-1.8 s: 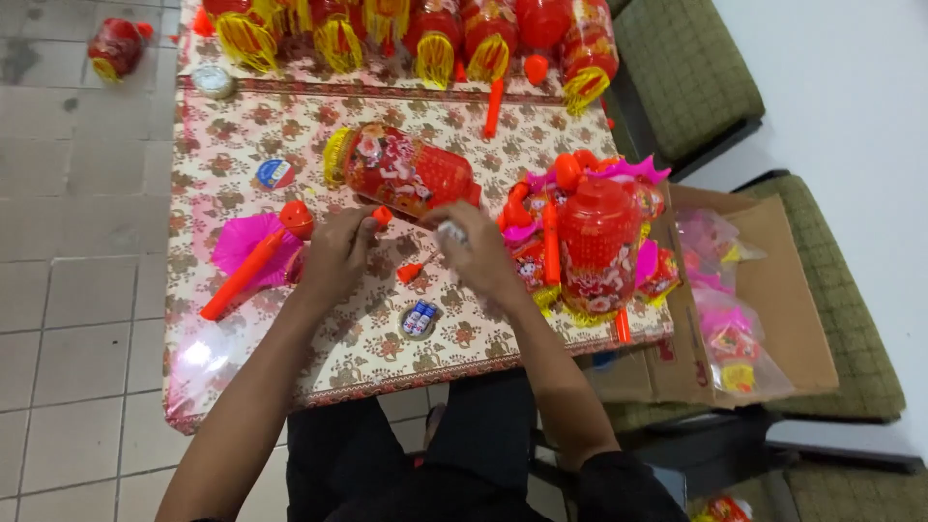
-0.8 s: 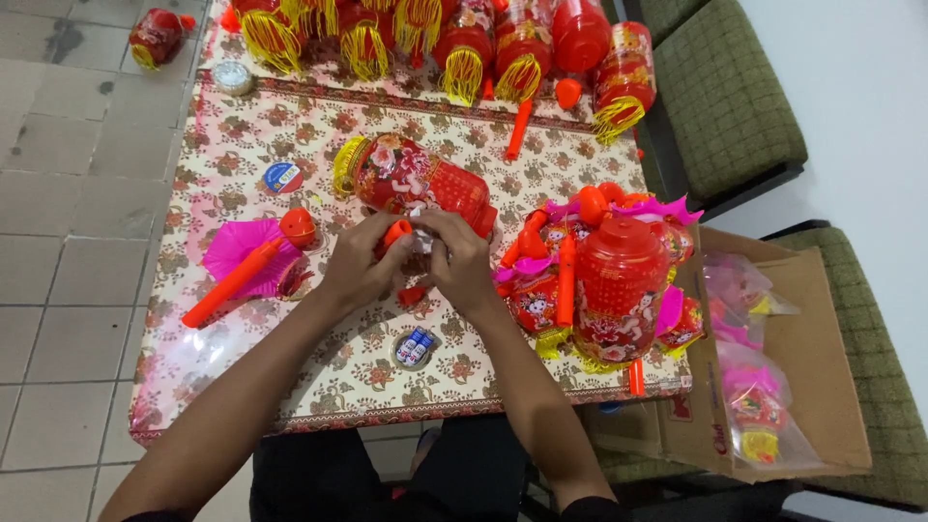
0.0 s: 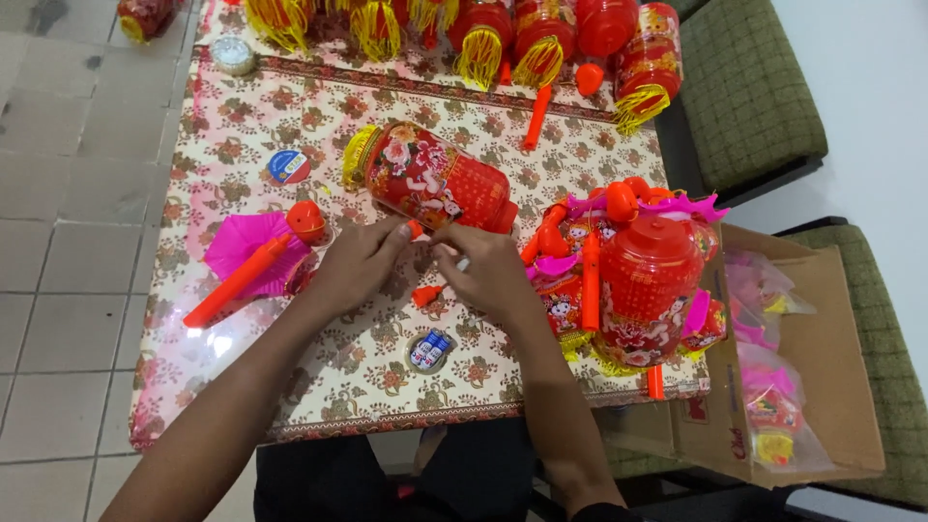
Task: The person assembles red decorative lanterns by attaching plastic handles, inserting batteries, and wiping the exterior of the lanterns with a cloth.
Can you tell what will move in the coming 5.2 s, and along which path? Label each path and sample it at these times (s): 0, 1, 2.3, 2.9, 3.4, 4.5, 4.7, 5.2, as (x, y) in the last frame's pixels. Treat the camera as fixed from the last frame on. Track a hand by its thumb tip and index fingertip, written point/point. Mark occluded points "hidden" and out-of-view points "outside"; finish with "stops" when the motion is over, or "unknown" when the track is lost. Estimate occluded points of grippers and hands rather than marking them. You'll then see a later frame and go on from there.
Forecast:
orange plastic handle tube: (409, 231) (396, 234) (398, 248) (398, 250) (398, 246) (399, 249) (399, 248) (384, 235)
small orange handle cap: (426, 296) (420, 247) (421, 253) (420, 255) (432, 240) (424, 242) (423, 241) (427, 234)
left hand: (407, 230)/(417, 239) (401, 244)/(401, 223) (400, 264)/(409, 243) (400, 260)/(406, 241) (405, 259)/(403, 241) (407, 258)/(407, 241) (406, 258)/(406, 240) (403, 246)/(410, 223)
right hand: (435, 255)/(430, 246) (423, 270)/(422, 240) (425, 272)/(428, 251) (424, 273)/(424, 251) (428, 255)/(435, 232) (432, 256)/(431, 234) (431, 257)/(429, 235) (430, 248)/(429, 230)

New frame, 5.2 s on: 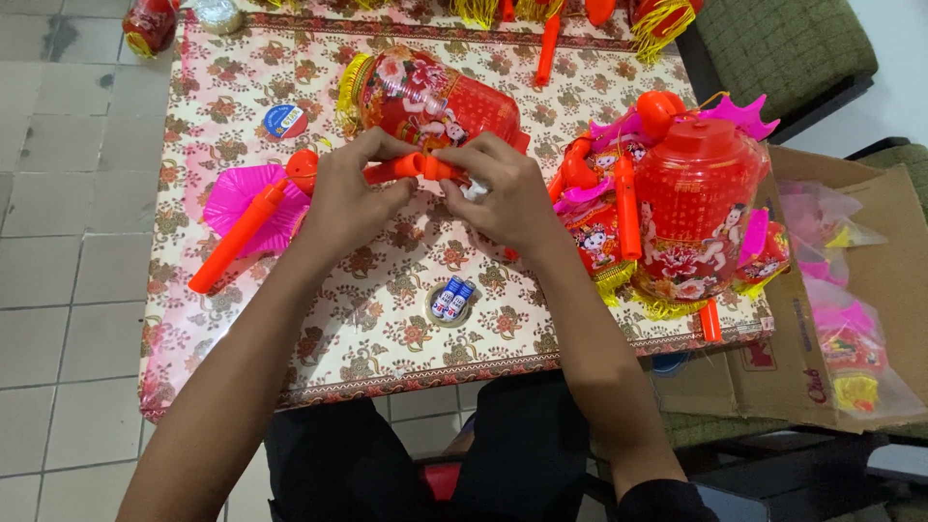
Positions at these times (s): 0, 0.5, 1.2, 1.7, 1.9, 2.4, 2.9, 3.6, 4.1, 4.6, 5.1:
red lantern with yellow tassel: (438, 104) (438, 104) (438, 104) (438, 104) (438, 104) (438, 104) (438, 104) (438, 104) (438, 104) (438, 104) (429, 126)
orange plastic handle tube: (389, 170) (391, 170) (396, 170) (393, 160) (392, 162) (395, 162) (399, 166) (401, 177) (401, 175) (400, 176) (369, 157)
small orange handle cap: (436, 168) (431, 168) (438, 168) (440, 164) (442, 163) (444, 161) (445, 163) (437, 176) (436, 173) (437, 176) (401, 160)
crumpled white cloth: (474, 188) (487, 188) hidden hidden hidden hidden hidden hidden hidden hidden (508, 136)
left hand: (411, 181)/(416, 154) (405, 181)/(416, 146) (407, 187)/(398, 158) (408, 168)/(400, 150) (413, 171)/(394, 143) (403, 175)/(400, 152) (391, 180)/(396, 157) (392, 184)/(382, 170) (401, 195)/(393, 173) (388, 186)/(384, 169) (348, 168)/(365, 147)
right hand: (441, 181)/(437, 158) (448, 169)/(434, 157) (446, 172)/(440, 154) (449, 172)/(446, 155) (451, 169)/(447, 152) (449, 164)/(447, 149) (452, 167)/(449, 152) (435, 172)/(440, 169) (438, 186)/(436, 163) (432, 201)/(440, 170) (507, 120)/(507, 91)

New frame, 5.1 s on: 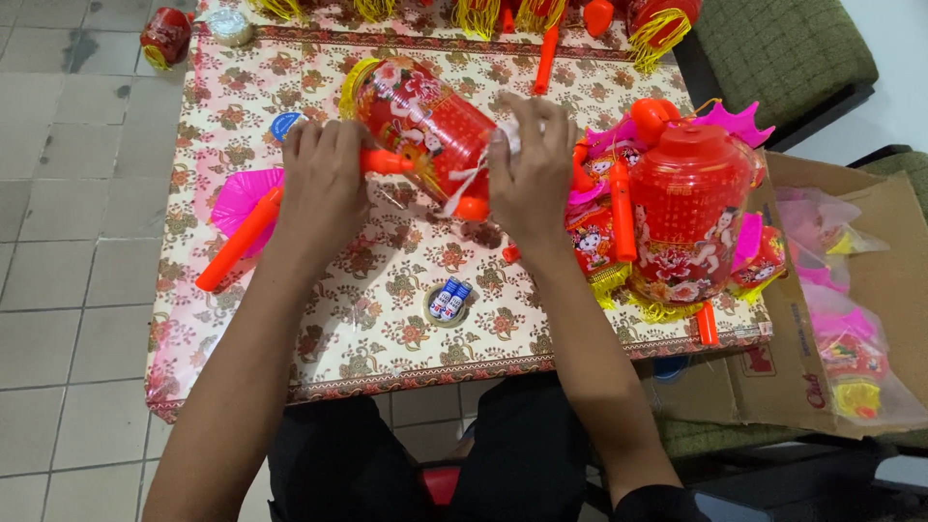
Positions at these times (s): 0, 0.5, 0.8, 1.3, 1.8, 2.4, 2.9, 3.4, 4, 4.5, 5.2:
red lantern with yellow tassel: (428, 130) (411, 141) (408, 118) (404, 142) (377, 125) (438, 156) (413, 136) (443, 152) (393, 131) (365, 114) (444, 152)
orange plastic handle tube: (371, 161) (409, 190) (352, 174) (333, 154) (305, 137) (373, 164) (347, 155) (368, 154) (330, 148) (301, 141) (380, 164)
small orange handle cap: (402, 164) (434, 194) (376, 179) (324, 136) (293, 121) (367, 141) (337, 135) (360, 132) (318, 128) (287, 123) (379, 144)
crumpled white cloth: (505, 141) (488, 163) (523, 151) (440, 133) (409, 167) (507, 113) (424, 157) (507, 103) (400, 165) (382, 144) (504, 72)
left hand: (351, 171)/(367, 151) (404, 183)/(441, 120) (425, 192)/(358, 93) (372, 146)/(394, 113) (338, 119)/(370, 146) (426, 174)/(402, 126) (405, 155)/(400, 142) (414, 156)/(411, 124) (387, 151)/(370, 122) (331, 109)/(353, 113) (445, 203)/(429, 119)
right hand: (503, 125)/(504, 98) (431, 175)/(469, 120) (544, 152)/(561, 108) (463, 228)/(425, 143) (421, 234)/(374, 187) (505, 152)/(512, 114) (437, 194)/(401, 177) (505, 137)/(524, 126) (425, 211)/(384, 170) (440, 201)/(399, 136) (476, 166)/(480, 103)

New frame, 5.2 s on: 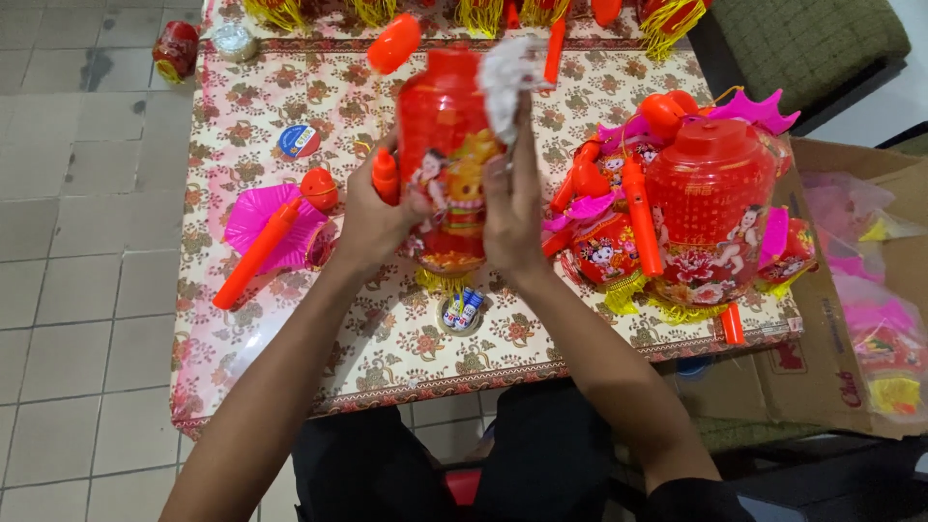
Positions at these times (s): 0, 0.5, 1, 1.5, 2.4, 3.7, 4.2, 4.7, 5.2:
red lantern with yellow tassel: (451, 162) (437, 159) (434, 145) (410, 138) (383, 133) (399, 131) (345, 103) (437, 100) (611, 34)
orange plastic handle tube: (386, 178) (364, 175) (349, 151) (332, 151) (314, 136) (325, 156) (268, 125) (355, 99) outside
small orange handle cap: (384, 158) (357, 159) (344, 132) (322, 135) (309, 124) (315, 137) (256, 100) (352, 71) hidden
crumpled white cloth: (509, 80) (454, 134) (452, 134) (447, 138) (397, 198) (437, 105) (444, 137) (449, 159) (452, 175)
left hand: (453, 217)/(435, 129) (411, 166)/(418, 161) (380, 144)/(376, 113) (401, 161)/(377, 117) (318, 123)/(355, 113) (363, 138)/(337, 146) (288, 75)/(307, 114) (383, 69)/(383, 70) outside
right hand: (482, 178)/(485, 112) (482, 152)/(510, 80) (487, 160)/(479, 111) (451, 202)/(437, 133) (439, 234)/(398, 181) (462, 165)/(459, 86) (452, 189)/(433, 164) (488, 98)/(505, 74) outside

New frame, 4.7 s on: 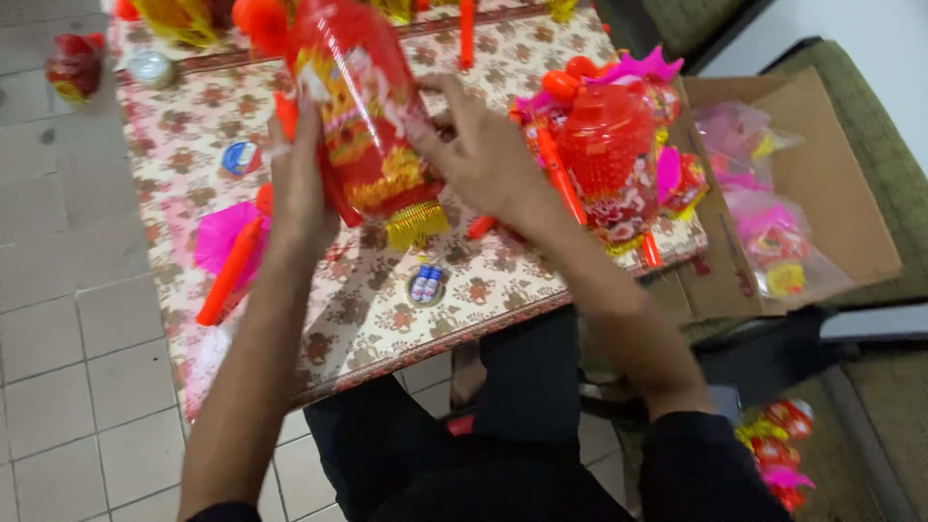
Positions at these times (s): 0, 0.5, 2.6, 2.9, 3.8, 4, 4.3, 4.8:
red lantern with yellow tassel: (362, 113) (506, 15) (523, 36) stops
orange plastic handle tube: (287, 119) outside (471, 17) stops
crumpled white cloth: (419, 181) (443, 204) stops
red lantern with yellow tassel: hidden hidden hidden outside (370, 179) (374, 190) (370, 151) (389, 145)
orange plastic handle with heart ornament: hidden hidden hidden hidden (464, 198) (481, 211) (465, 169) (455, 162)
left hand: (310, 100)/(308, 91) outside unknown
right hand: (402, 119)/(414, 87) outside (460, 72)/(458, 33) (433, 19)/outside (470, 178)/(468, 145) (491, 197)/(471, 177) (467, 189)/(467, 162) (466, 182)/(463, 158)

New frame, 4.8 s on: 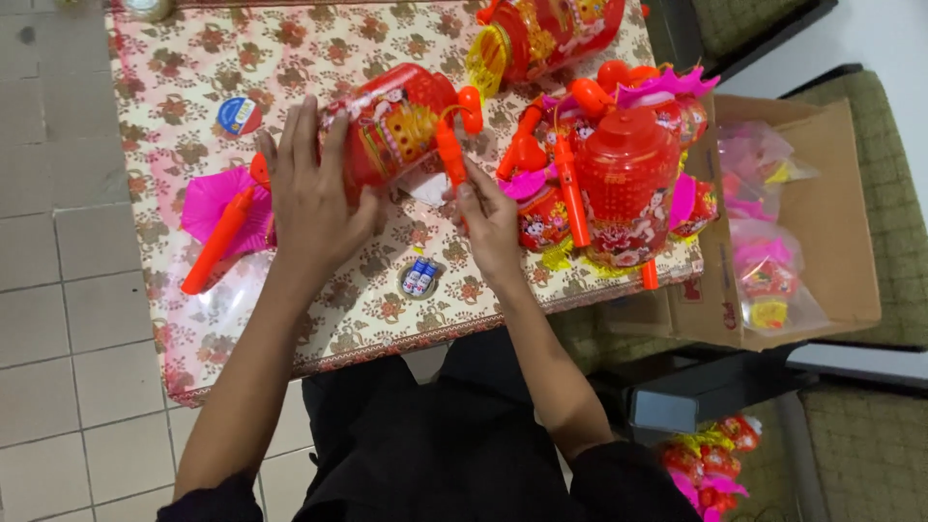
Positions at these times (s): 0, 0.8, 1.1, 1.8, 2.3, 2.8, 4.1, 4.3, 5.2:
red lantern with yellow tassel: (386, 130) (361, 118) stops
orange plastic handle with heart ornament: (454, 162) (426, 180) (432, 198) (439, 207) (433, 196) (429, 197) (433, 200) stops
left hand: (371, 184)/(341, 112) (414, 169)/(424, 150) (419, 173)/(441, 164) (423, 169)/(446, 172) (417, 166)/(442, 168) (408, 163)/(435, 166) (415, 163)/(437, 163) (418, 167)/(439, 167) (426, 174)/(438, 174)
right hand: (462, 187)/(463, 158) (435, 186)/(427, 160) (455, 195)/(427, 187) (463, 187)/(426, 214) (435, 203)/(429, 190) (424, 210)/(435, 186) (431, 212)/(449, 200) (452, 206)/(426, 209) (427, 215)/(447, 200)

